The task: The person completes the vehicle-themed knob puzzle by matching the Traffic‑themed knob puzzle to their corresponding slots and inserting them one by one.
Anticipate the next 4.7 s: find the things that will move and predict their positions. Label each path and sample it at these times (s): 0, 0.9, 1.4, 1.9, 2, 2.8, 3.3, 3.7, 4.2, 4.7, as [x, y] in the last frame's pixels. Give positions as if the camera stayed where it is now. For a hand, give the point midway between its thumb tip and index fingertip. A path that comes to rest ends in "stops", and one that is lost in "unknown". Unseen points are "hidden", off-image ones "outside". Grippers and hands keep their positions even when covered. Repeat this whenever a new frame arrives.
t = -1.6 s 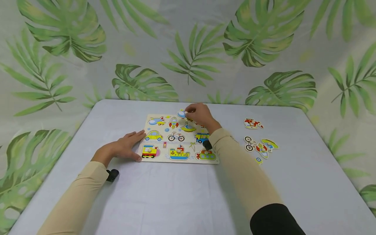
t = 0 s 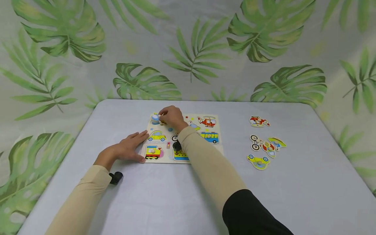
right hand: [162, 117] [161, 119] [161, 118] [162, 119] [162, 119] [178, 107] [228, 120] [263, 154] [262, 164] [257, 163]

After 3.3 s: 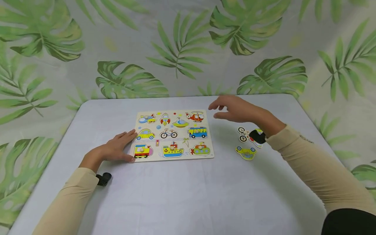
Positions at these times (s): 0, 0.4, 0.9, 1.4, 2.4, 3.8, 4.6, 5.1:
yellow car puzzle piece: [246, 153] [246, 153] [245, 153] [245, 153] [241, 155] [161, 120] [154, 125] [148, 133]
right hand: [214, 114] [249, 145] [249, 155] [245, 155] [243, 154] [164, 119] [157, 122] [152, 129]

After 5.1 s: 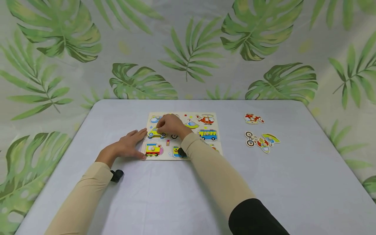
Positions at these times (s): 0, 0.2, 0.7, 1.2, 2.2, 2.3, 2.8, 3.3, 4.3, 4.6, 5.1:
right hand: [160, 130] [160, 131] [159, 132] [160, 132] [248, 128] [255, 129] [254, 137] [256, 136] [254, 138] [252, 138] [249, 138]

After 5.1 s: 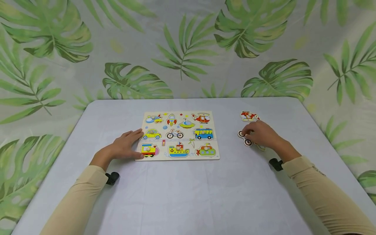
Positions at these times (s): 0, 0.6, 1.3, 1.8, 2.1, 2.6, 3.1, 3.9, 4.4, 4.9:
bicycle puzzle piece: [246, 138] [245, 139] [243, 133] [224, 124] [208, 119] [182, 125] [175, 132] stops
right hand: [245, 136] [247, 138] [244, 132] [225, 123] [209, 119] [183, 125] [176, 130] [176, 133] [176, 134] [192, 126]

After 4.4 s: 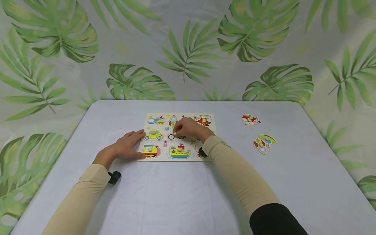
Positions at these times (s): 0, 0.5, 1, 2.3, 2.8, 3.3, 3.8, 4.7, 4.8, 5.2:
red helicopter puzzle piece: [251, 120] [251, 120] [251, 120] [247, 117] [244, 122] [244, 122] [241, 119] [216, 115] [212, 115] [203, 120]
right hand: [178, 135] [194, 128] [240, 115] [250, 117] [248, 122] [248, 122] [245, 119] [219, 115] [215, 115] [207, 118]

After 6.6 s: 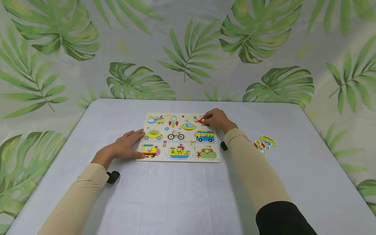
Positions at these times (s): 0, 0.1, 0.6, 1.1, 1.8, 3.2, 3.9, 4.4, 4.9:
yellow and blue UFO puzzle piece: [268, 141] [268, 141] [268, 141] [268, 141] [267, 140] [271, 142] [251, 126] [225, 124] [198, 122]
right hand: [205, 120] [205, 120] [212, 116] [251, 125] [268, 141] [273, 140] [255, 126] [228, 123] [203, 121]

